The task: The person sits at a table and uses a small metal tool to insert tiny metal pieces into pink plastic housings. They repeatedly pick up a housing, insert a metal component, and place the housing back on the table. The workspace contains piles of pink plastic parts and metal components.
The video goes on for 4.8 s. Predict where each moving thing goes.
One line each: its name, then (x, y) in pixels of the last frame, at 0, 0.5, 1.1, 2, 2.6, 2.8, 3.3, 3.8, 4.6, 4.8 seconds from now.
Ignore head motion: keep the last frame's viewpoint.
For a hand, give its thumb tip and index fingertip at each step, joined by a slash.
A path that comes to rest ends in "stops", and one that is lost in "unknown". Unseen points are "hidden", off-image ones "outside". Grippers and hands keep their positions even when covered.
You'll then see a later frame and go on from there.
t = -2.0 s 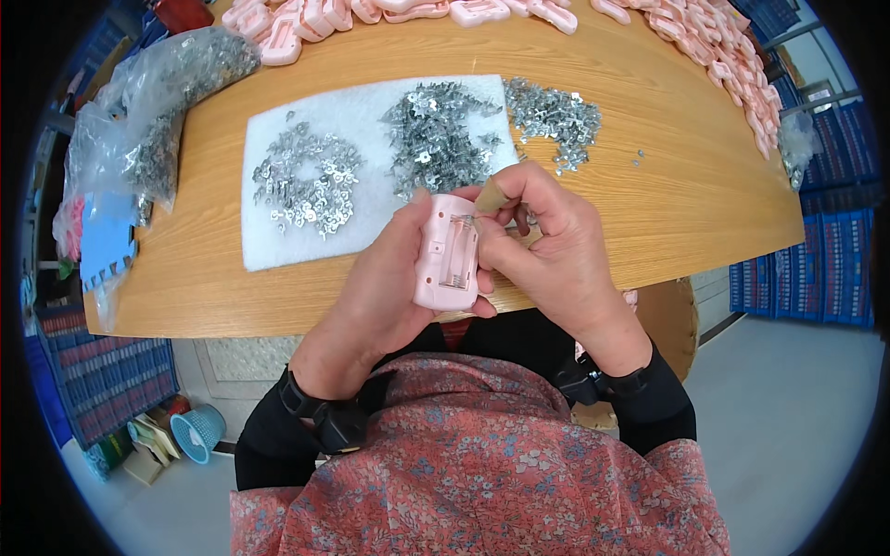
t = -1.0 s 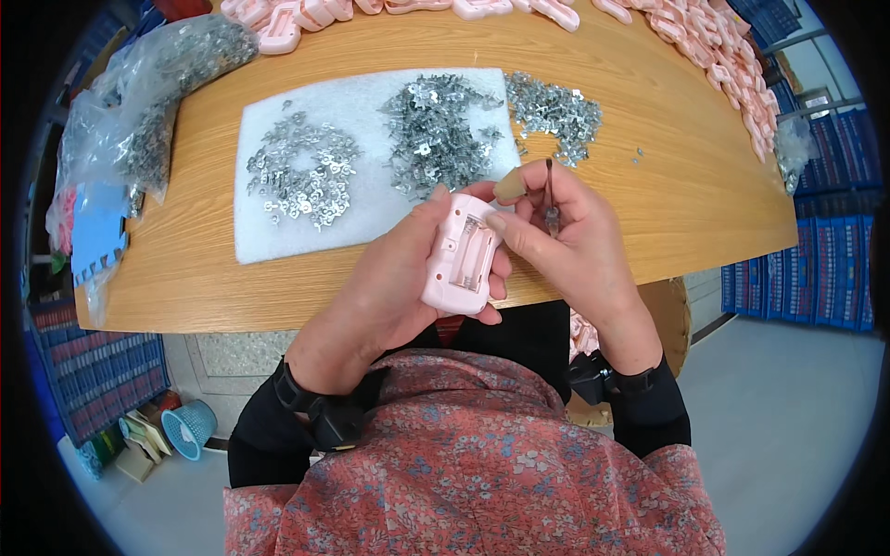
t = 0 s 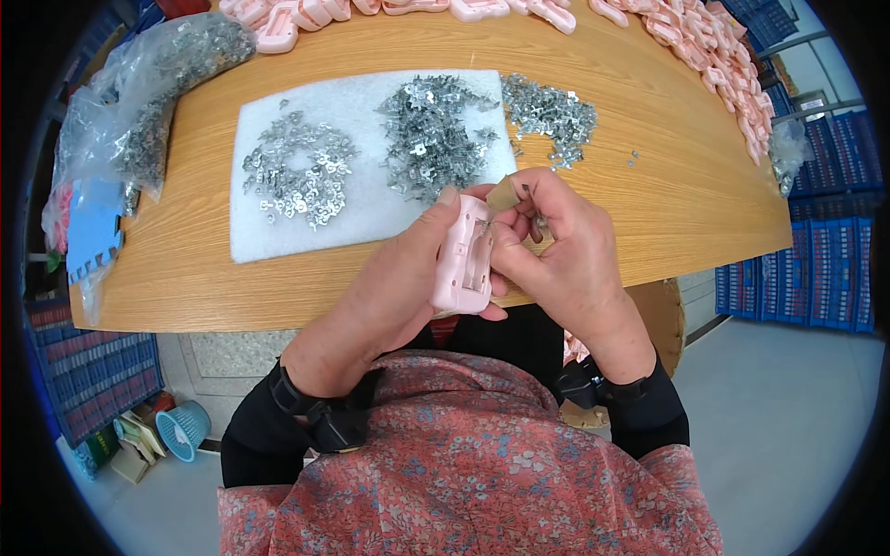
pink plastic housing: (463, 254) (466, 264) (480, 269) (439, 250) (443, 264) (413, 264) (371, 244) (432, 245) (498, 229) (491, 229)
small metal screwdriver: (534, 211) (531, 211) (555, 201) (559, 228) (591, 207) (657, 196) (643, 133) (679, 170) (618, 206) (620, 202)
tiny metal contact: (630, 161) (630, 161) (630, 161) (630, 161) (630, 161) (630, 161) (630, 161) (624, 180) (547, 234) (546, 229)
left hand: (441, 190)/(501, 220) (455, 199)/(507, 226) (469, 229)/(484, 203) (451, 208)/(497, 216) (454, 224)/(498, 231) (413, 220)/(460, 215) (340, 214)/(377, 195) (427, 215)/(452, 204) (543, 234)/(527, 202) (526, 218)/(518, 203)
right hand: (500, 225)/(504, 203) (506, 222)/(510, 201) (515, 229)/(509, 198) (498, 229)/(509, 193) (532, 219)/(527, 204) (625, 198)/(627, 183) (635, 154)/(638, 144) (632, 179)/(641, 167) (559, 233)/(565, 205) (558, 228)/(567, 202)

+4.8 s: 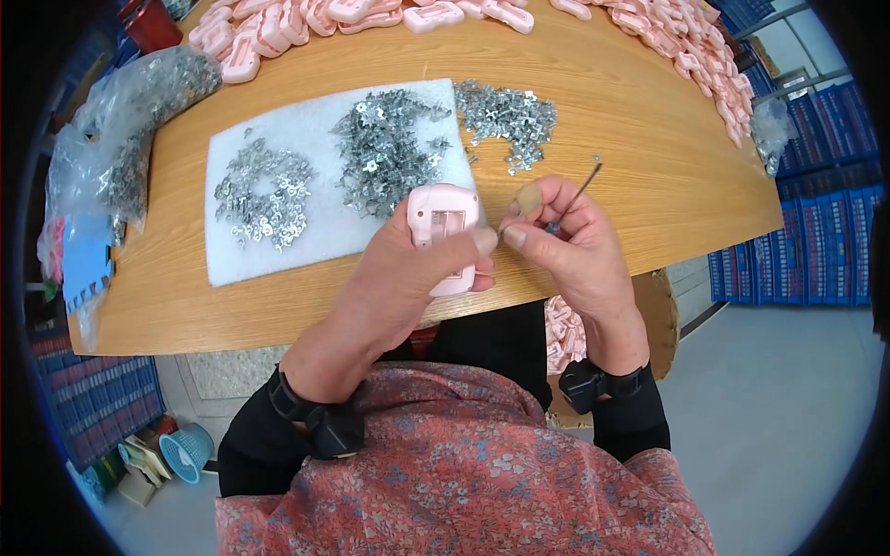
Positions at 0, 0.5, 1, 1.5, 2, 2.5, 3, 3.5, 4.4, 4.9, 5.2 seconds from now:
pink plastic housing: (444, 238) (454, 261) (459, 264) (467, 300) (397, 320) (388, 402) (381, 409) (468, 340) (640, 303) hidden hidden
small metal screwdriver: (574, 199) (525, 246) (544, 215) (547, 235) (546, 278) (524, 343) (498, 347) (568, 340) (673, 319) (680, 315) (684, 313)
pink plastic housing: (508, 14) (508, 14) (508, 14) (508, 14) (508, 14) (508, 14) (508, 14) (508, 14) (508, 14) (528, 17) (514, 28)
tiny metal contact: (501, 234) (467, 227) hidden hidden hidden hidden hidden hidden hidden hidden hidden
left hand: (475, 224)/(471, 210) (438, 201)/(481, 206) (440, 205)/(484, 207) (461, 276)/(478, 250) (404, 276)/(456, 275) (385, 363)/(453, 374) (380, 382)/(451, 405) (461, 304)/(491, 272) (492, 25)/(488, 22) (508, 22)/(539, 2) (497, 41)/(513, 17)
right hand: (510, 231)/(519, 204) (485, 224)/(489, 216) (497, 224)/(497, 211) (493, 258)/(486, 238) (488, 297)/(483, 255) (441, 385)/(439, 351) (426, 392)/(419, 352) (513, 380)/(517, 296) (655, 317)/(650, 307) (657, 315)/(657, 308) (672, 311)/(672, 304)

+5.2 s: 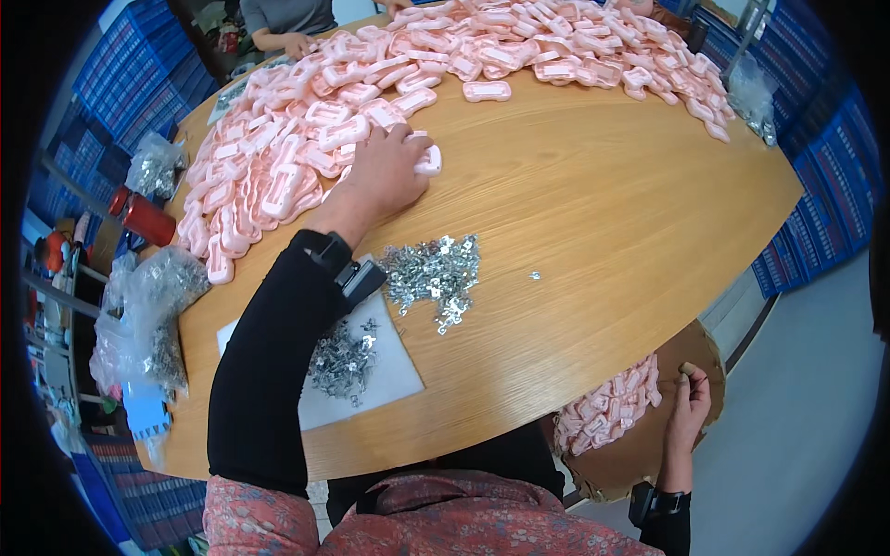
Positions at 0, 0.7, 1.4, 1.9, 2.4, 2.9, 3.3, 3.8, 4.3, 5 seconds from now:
small metal screwdriver: (691, 382) (695, 379) (611, 365) (478, 335) (486, 369) (491, 390) (494, 480) (495, 452) (481, 455) (489, 423)
pink plastic housing: hidden (335, 189) (350, 246) (392, 365) (396, 434) (393, 428) (387, 425) (412, 421) (395, 411) (397, 406)
pink plastic housing: (423, 160) (353, 229) stops
tiny metal contact: (535, 275) (535, 275) (535, 275) (535, 275) (535, 275) (473, 363) (463, 386) (447, 420) (424, 412) (424, 410)
left hand: (415, 178)/(423, 143) (326, 204)/(336, 187) (333, 272)/(354, 222) (375, 380)/(393, 316) (408, 422)/(439, 398) (408, 413)/(434, 393) (401, 411)/(427, 389) (438, 427)/(446, 383) (424, 420)/(428, 369) (422, 414)/(426, 370)
right hand: (684, 376)/(684, 368) (674, 373)/(675, 360) (553, 365)/(554, 338) (417, 357)/(417, 324) (550, 293)/(551, 276) (500, 382)/(482, 361) (492, 453)/(475, 440) (458, 420)/(457, 413) (457, 419)/(444, 405) (451, 415)/(452, 398)

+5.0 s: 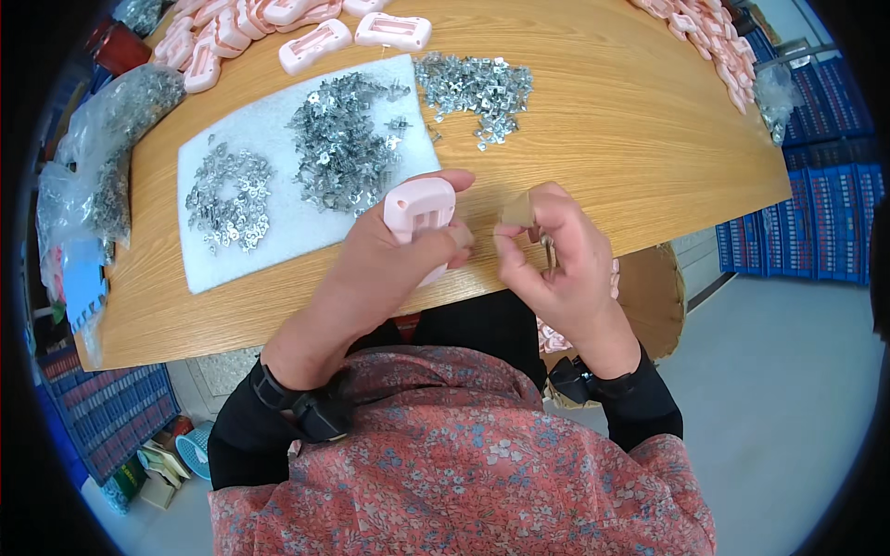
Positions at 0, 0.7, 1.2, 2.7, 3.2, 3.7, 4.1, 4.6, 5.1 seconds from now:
small metal screwdriver: (549, 253) (531, 230) (554, 234) (573, 217) (549, 276) (522, 266) (506, 274) (538, 217) (535, 212)
pink plastic housing: (421, 227) (432, 251) (418, 235) (448, 262) (442, 250) stops
tiny metal contact: (471, 226) (471, 222) (492, 217) (507, 239) (483, 240) (474, 226) (469, 227) hidden hidden
left hand: (460, 236)/(464, 187) (413, 186)/(478, 205) (404, 177)/(465, 186) (450, 226)/(479, 214) (426, 201)/(483, 200) (437, 201)/(485, 207) (434, 193)/(477, 200) stops
right hand: (496, 241)/(512, 213) (478, 226)/(496, 201) (495, 228)/(513, 195) (516, 240)/(517, 194) (490, 241)/(508, 223) (483, 229)/(499, 211) (485, 228)/(496, 212) (487, 226)/(488, 204) (486, 226)/(483, 200)

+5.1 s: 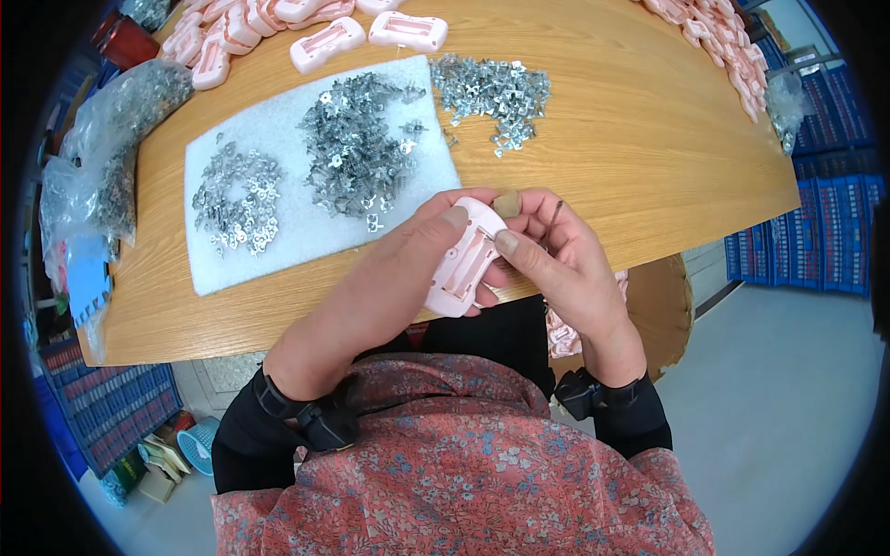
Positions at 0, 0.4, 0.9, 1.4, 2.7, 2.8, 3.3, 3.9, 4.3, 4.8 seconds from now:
small metal screwdriver: (552, 222) (558, 226) (549, 221) (544, 225) (482, 138) (485, 141) (439, 116) (453, 213) (489, 191) (486, 309)
pink plastic housing: (463, 259) (473, 262) (467, 272) (412, 249) (328, 278) (327, 278) (336, 279) (355, 210) (334, 190) (316, 221)
tiny metal contact: hidden hidden hidden hidden hidden hidden hidden (420, 199) (457, 286) (466, 282)
left hand: (455, 204)/(489, 203) (477, 246)/(488, 210) (471, 246)/(481, 207) (417, 196)/(473, 207) (321, 249)/(352, 214) (322, 250)/(355, 215) (343, 259)/(371, 222) (389, 190)/(382, 150) (365, 160)/(355, 126) (351, 195)/(343, 154)
right hand: (503, 235)/(500, 208) (507, 235)/(505, 216) (499, 234)/(499, 219) (484, 233)/(483, 191) (483, 147)/(492, 138) (488, 148)/(498, 139) (444, 131)/(452, 117) (426, 196)/(429, 185) (464, 182)/(463, 159) (485, 298)/(484, 287)

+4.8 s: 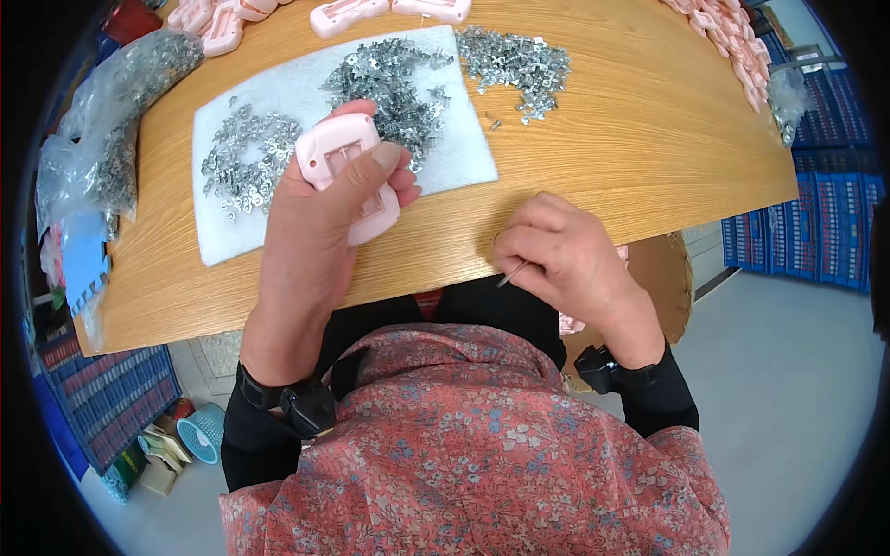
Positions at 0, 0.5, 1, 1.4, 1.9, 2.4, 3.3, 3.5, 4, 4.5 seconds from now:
small metal screwdriver: (513, 272) (541, 266) (546, 190) (500, 208) (528, 185) (538, 186) (565, 176) (495, 256) (596, 244) (519, 118)
pink plastic housing: (348, 177) (428, 220) (428, 217) (439, 234) (450, 233) (469, 251) (412, 222) (420, 200) (492, 213) (418, 231)
tiny metal contact: (496, 245) (483, 204) (486, 216) (448, 195) hidden hidden hidden hidden hidden hidden
left hand: (391, 148)/(375, 111) (469, 209)/(467, 170) (465, 203)/(467, 167) (409, 161)/(481, 186) (425, 163)/(480, 172) (458, 217)/(471, 189) (413, 176)/(473, 189) (424, 160)/(463, 158) (452, 226)/(452, 197) (440, 224)/(465, 198)
right hand: (512, 262)/(512, 250) (497, 216)/(511, 209) (500, 209)/(501, 209) (469, 210)/(477, 190) (484, 192)/(486, 175) (480, 202)/(486, 194) (483, 196)/(488, 162) (436, 261)/(460, 193) (538, 240)/(545, 209) (516, 137)/(521, 121)

